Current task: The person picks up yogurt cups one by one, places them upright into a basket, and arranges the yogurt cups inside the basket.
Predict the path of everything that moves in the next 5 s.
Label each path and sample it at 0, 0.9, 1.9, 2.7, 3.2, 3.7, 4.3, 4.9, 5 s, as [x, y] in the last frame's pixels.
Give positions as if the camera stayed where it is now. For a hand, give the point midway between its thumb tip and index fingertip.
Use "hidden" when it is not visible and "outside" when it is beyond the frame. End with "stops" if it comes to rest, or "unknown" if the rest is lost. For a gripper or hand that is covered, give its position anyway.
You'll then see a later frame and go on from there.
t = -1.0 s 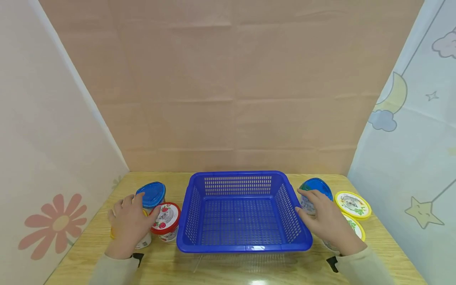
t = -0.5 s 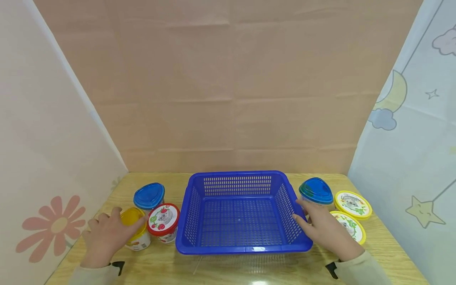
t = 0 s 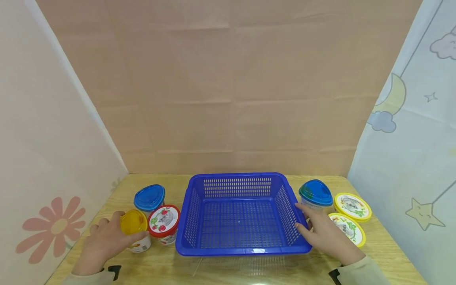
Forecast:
yogurt cup with yellow domed lid: [135, 230] [134, 228] [124, 219] [136, 195] [161, 187] [187, 186] [198, 182] [206, 186] [206, 187]
left hand: [134, 227] [131, 222] [119, 215] [132, 192] [159, 183] [186, 181] [198, 177] [207, 180] [208, 182]

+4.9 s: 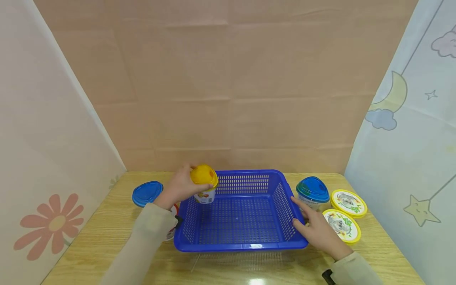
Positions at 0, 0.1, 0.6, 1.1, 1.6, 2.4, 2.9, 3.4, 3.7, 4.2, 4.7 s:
yogurt cup with yellow domed lid: [204, 184] [205, 184] [207, 187] [210, 188] [211, 190] [208, 191] stops
left hand: [205, 177] [207, 179] [208, 182] [211, 184] [213, 186] [209, 186] stops

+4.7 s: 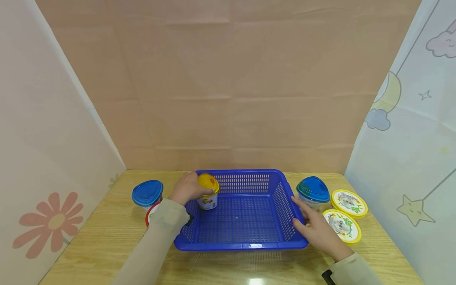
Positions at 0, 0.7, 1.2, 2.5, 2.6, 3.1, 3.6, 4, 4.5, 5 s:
yogurt cup with red-rimmed lid: [155, 217] [155, 217] [155, 217] [155, 217] [155, 217] [155, 217] [167, 218] stops
left hand: [207, 185] [204, 176] [185, 184] [171, 216] [171, 217] [175, 224] [169, 222] [165, 219] stops

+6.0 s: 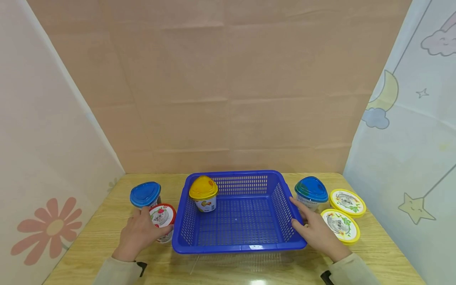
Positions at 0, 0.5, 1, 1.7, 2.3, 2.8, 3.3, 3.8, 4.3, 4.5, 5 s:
yogurt cup with red-rimmed lid: [162, 222] [161, 223] [160, 225] [160, 226] [160, 224] [159, 220] [159, 214] [160, 206] [160, 201] [162, 199] [167, 199]
left hand: [160, 221] [160, 221] [159, 224] [158, 225] [159, 224] [158, 219] [159, 214] [159, 205] [159, 199] [161, 198] [166, 198]

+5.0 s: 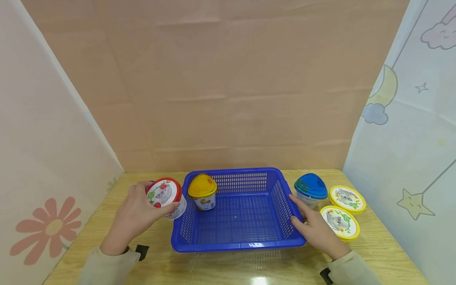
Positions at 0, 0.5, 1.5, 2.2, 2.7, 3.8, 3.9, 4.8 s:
yogurt cup with red-rimmed lid: [166, 197] [172, 197] [182, 197] [189, 200] [192, 204] [196, 208] [196, 208] [198, 212]
left hand: [164, 196] [172, 195] [183, 194] [189, 197] [194, 200] [197, 204] [198, 204] [199, 212]

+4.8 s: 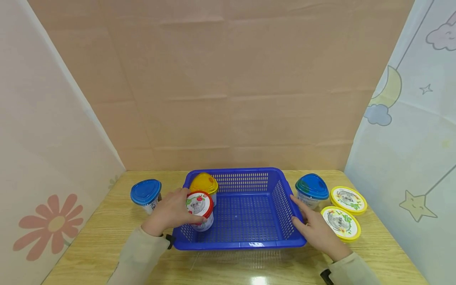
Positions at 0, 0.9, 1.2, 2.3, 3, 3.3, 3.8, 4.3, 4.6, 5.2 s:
yogurt cup with red-rimmed lid: [199, 211] [202, 216] [203, 217] stops
left hand: [201, 211] [204, 215] [204, 216] [206, 218] [204, 220] [204, 220] [205, 220] [204, 221] [204, 222] [205, 218]

